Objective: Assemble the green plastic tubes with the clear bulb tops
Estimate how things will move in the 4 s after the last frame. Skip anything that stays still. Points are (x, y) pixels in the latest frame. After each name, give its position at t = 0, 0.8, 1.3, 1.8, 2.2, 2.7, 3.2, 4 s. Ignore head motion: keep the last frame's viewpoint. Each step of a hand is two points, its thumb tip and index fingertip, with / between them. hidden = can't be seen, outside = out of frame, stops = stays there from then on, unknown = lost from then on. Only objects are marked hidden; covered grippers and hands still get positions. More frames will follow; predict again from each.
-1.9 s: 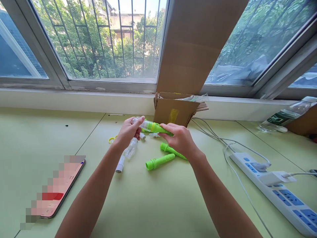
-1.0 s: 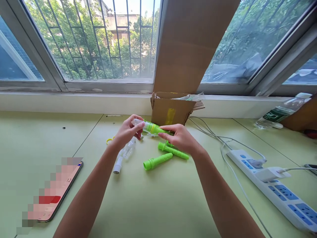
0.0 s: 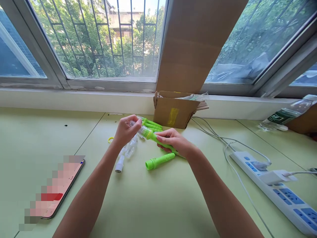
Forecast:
green plastic tube: (154, 138) (148, 133) (148, 144) (146, 139) (144, 143) (144, 144) (149, 137) (152, 130)
clear bulb top: (139, 128) (132, 122) (133, 123) (130, 125) (133, 126) (133, 127) (136, 126) (138, 127)
left hand: (143, 121)/(139, 129) (141, 116)/(134, 116) (141, 118)/(136, 118) (140, 114)/(135, 122) (144, 121)/(136, 124) (144, 122)/(137, 125) (141, 121)/(137, 127) (137, 124)/(133, 127)
right hand: (157, 138)/(155, 145) (148, 138)/(150, 139) (149, 139)/(144, 147) (143, 142)/(146, 144) (139, 149)/(146, 152) (137, 154)/(147, 155) (146, 142)/(147, 142) (155, 133)/(154, 129)

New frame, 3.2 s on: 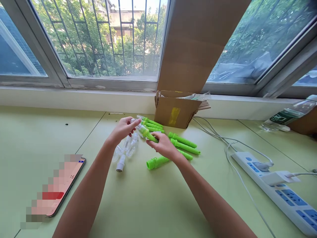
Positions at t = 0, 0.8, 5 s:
green plastic tube: (151, 137) (153, 129) (153, 135)
left hand: (142, 120)/(138, 126) (138, 124)/(134, 126) (177, 187)/(175, 187)
right hand: (147, 141)/(149, 142) (156, 133)/(155, 128) unknown

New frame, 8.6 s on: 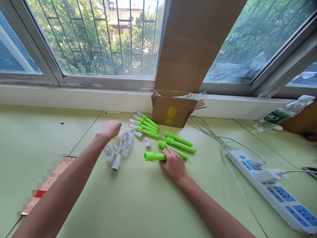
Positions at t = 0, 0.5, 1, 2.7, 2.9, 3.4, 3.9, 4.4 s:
yellow plastic ring: (124, 132) (130, 131) (140, 132) (145, 149) (145, 149) (144, 148) stops
left hand: (120, 131)/(120, 133) (131, 133)/(130, 134) (143, 137)/(139, 127) (146, 155)/(147, 148) (146, 156)/(147, 148) (146, 156)/(148, 147) (149, 153)/(146, 147) (147, 153)/(145, 151)
right hand: (162, 158)/(163, 158) (162, 158)/(163, 158) (162, 157)/(163, 158) (163, 155)/(165, 156) (162, 156)/(164, 156) (155, 159)/(158, 154) stops

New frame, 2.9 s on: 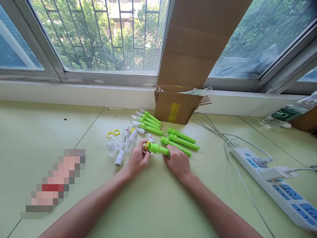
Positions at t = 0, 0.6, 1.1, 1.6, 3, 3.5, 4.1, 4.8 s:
right hand: (164, 152)/(166, 152) (157, 155)/(161, 151) (158, 155)/(161, 151) (158, 155)/(161, 152) (159, 156)/(160, 152) (160, 157)/(161, 153) (160, 157)/(161, 151) (159, 155)/(161, 150)

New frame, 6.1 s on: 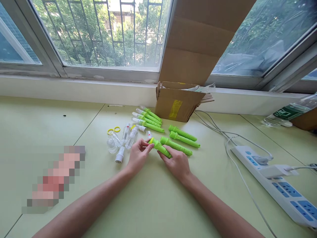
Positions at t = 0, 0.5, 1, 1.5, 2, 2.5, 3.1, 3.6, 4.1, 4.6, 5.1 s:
green plastic tube: (161, 149) (160, 147) (158, 148) (154, 148) (157, 152) (165, 143) (156, 149) (155, 149) (155, 150) stops
yellow plastic ring: (152, 141) (151, 140) (149, 139) (148, 138) (148, 140) (156, 133) (148, 140) (146, 141) (147, 141) stops
left hand: (154, 146)/(149, 150) (151, 145)/(150, 143) (147, 145)/(148, 145) (146, 144)/(146, 146) (144, 146)/(144, 148) (153, 156)/(156, 155) (145, 146)/(144, 146) (142, 147)/(143, 150) (144, 148)/(143, 152) (145, 148)/(145, 151) (146, 146)/(145, 145)
right hand: (160, 152)/(161, 148) (162, 154)/(162, 146) (163, 156)/(160, 145) (159, 160)/(157, 148) (159, 160)/(157, 147) (166, 150)/(166, 139) (162, 158)/(157, 147) (163, 160)/(155, 150) (164, 160)/(155, 148) (162, 159)/(156, 147) (160, 158)/(157, 145)

